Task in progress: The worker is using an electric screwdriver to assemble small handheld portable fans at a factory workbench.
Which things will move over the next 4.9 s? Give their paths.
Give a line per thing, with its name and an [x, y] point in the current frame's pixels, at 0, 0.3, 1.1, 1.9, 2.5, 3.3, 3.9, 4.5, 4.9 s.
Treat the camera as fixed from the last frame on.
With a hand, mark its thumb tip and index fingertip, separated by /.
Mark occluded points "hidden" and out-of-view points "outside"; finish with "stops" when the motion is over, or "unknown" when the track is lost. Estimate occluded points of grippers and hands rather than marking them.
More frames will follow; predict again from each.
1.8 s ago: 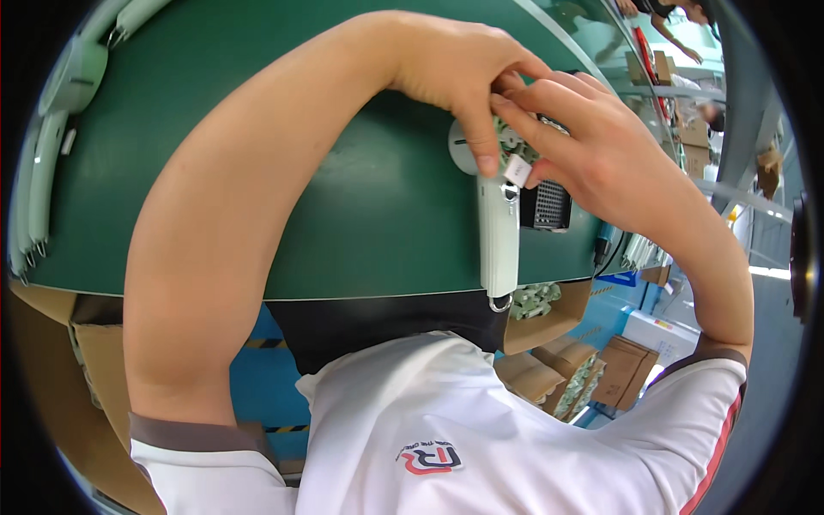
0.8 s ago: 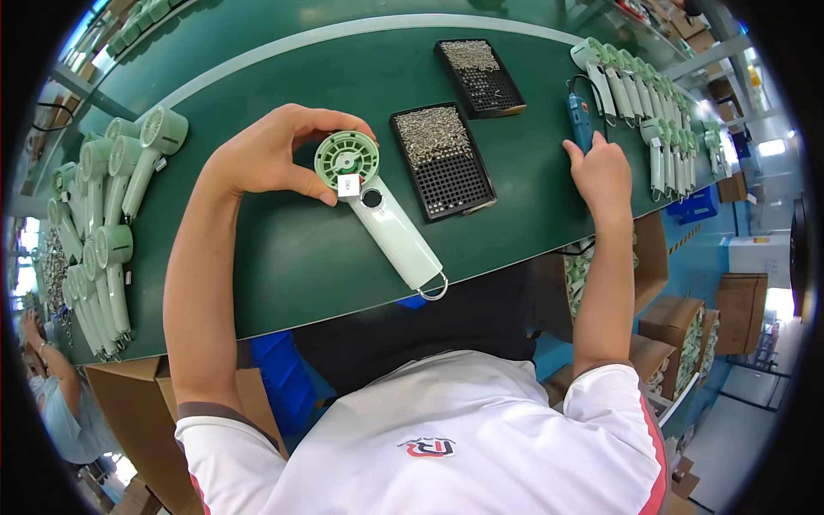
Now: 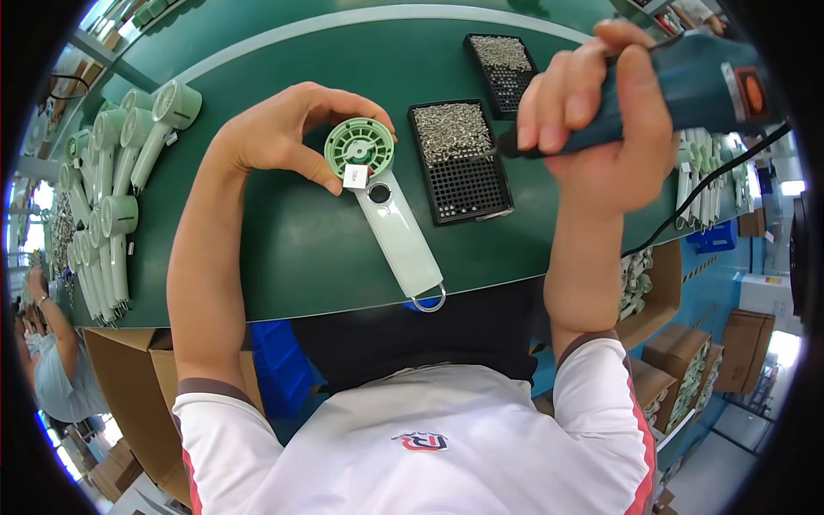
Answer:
mint green handheld fan: [384, 206] [383, 205] [385, 201] [391, 198] [388, 204] [396, 201] [393, 201] [398, 205] [400, 206]
teal electric screwdriver: [650, 97] [619, 134] [590, 131] [599, 118] [597, 132] [292, 49] [319, 49] [284, 55] [301, 57]
left hand: [334, 199]/[391, 132] [333, 198]/[389, 132] [339, 195]/[390, 126] [344, 195]/[394, 125] [345, 198]/[393, 130] [353, 192]/[399, 136] [351, 193]/[397, 135] [356, 191]/[389, 146] [362, 187]/[391, 143]
right hand: [657, 79]/[605, 10] [600, 126]/[535, 70] [525, 137]/[491, 100] [511, 127]/[492, 87] [596, 131]/[527, 70] outside outside [273, 60]/[270, 57] [297, 60]/[288, 77]

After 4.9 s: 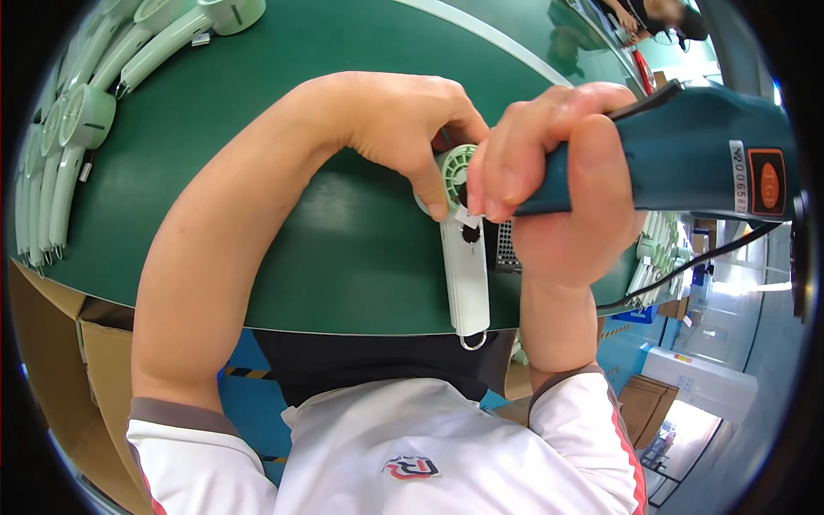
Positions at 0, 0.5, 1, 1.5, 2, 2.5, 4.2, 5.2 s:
teal electric screwdriver: [637, 161] [647, 145] [665, 254] [657, 257] [656, 278] [659, 278] [662, 178] [665, 267]
left hand: [434, 209]/[471, 176] [410, 202]/[441, 172] [414, 211]/[479, 164] [419, 216]/[481, 165] [417, 215]/[479, 164] [418, 220]/[475, 165] [421, 218]/[480, 178] [410, 221]/[479, 177]
right hand: [590, 122]/[543, 108] [604, 134]/[569, 95] [674, 255]/[656, 214] [656, 261]/[629, 212] [640, 280]/[612, 244] [636, 295]/[610, 237] [624, 144]/[594, 118] [681, 273]/[667, 235]

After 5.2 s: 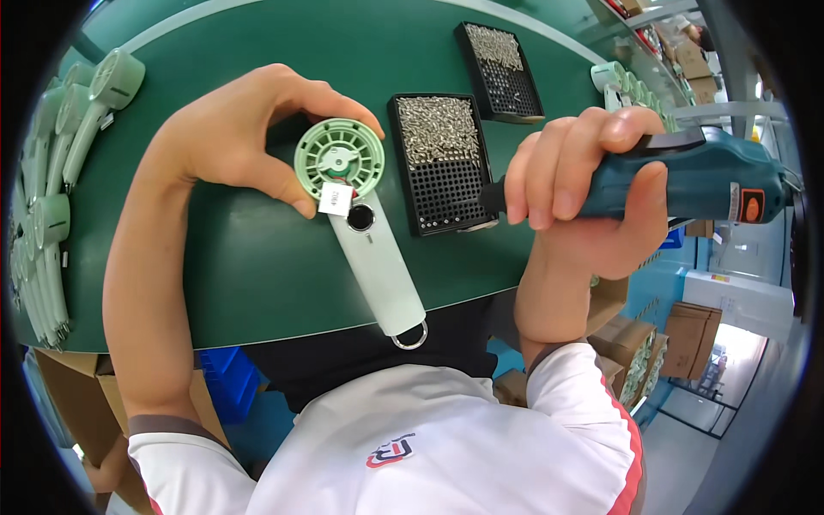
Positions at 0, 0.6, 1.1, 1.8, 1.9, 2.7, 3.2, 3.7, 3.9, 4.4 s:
teal electric screwdriver: [644, 183] [632, 199] [640, 219] [648, 215] [647, 211] [653, 47] outside outside outside outside
left hand: [309, 213]/[374, 139] [308, 221]/[375, 141] [308, 223]/[375, 140] [312, 215]/[378, 137] [313, 213]/[378, 136] [321, 213]/[384, 142] [326, 208]/[385, 145] [328, 207]/[386, 145] [327, 208]/[384, 144] [318, 212]/[345, 150]
right hand: [676, 188]/[628, 128] [635, 216]/[572, 157] [613, 231]/[566, 176] [620, 264]/[575, 215] [622, 258]/[577, 210] unknown

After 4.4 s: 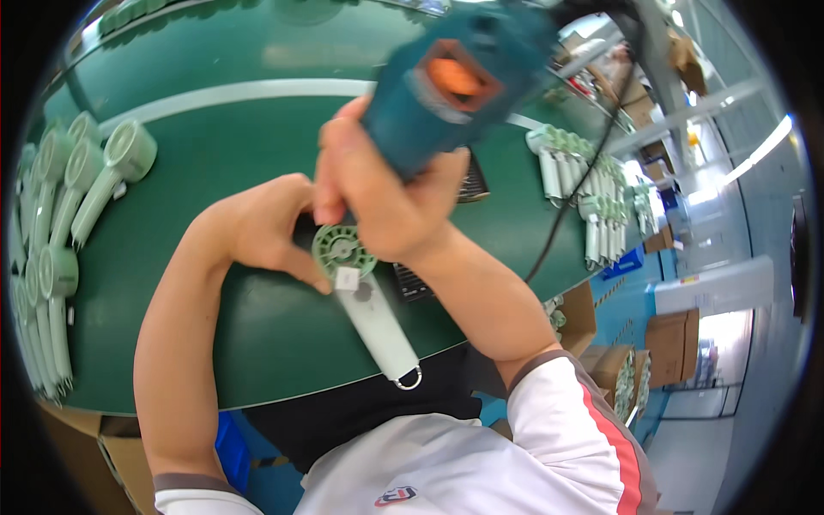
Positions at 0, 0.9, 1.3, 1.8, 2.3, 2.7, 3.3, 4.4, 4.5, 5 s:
mint green handheld fan: [364, 300] [351, 286] [356, 284] [355, 282] [392, 243] [450, 234] [427, 250] [558, 170] [546, 168] [516, 148]
teal electric screwdriver: [418, 109] [501, 79] [521, 225] [514, 228] [522, 241] stops
left hand: [324, 286]/[340, 237] [315, 283]/[353, 214] [317, 279]/[361, 221] [324, 280]/[354, 219] [373, 223]/[366, 198] [338, 192]/[389, 158] [373, 263]/[392, 165] [324, 186]/[328, 142] [322, 190]/[325, 148] [338, 216]/[347, 181]
right hand: [336, 130]/[333, 128] [439, 66]/[417, 82] [511, 243]/[526, 232] [499, 255]/[531, 239] [432, 307]/[452, 255] [483, 290]/[497, 242] [480, 312]/[508, 262] [557, 208]/[577, 192] [545, 200]/[563, 185] [517, 179]/[530, 171]

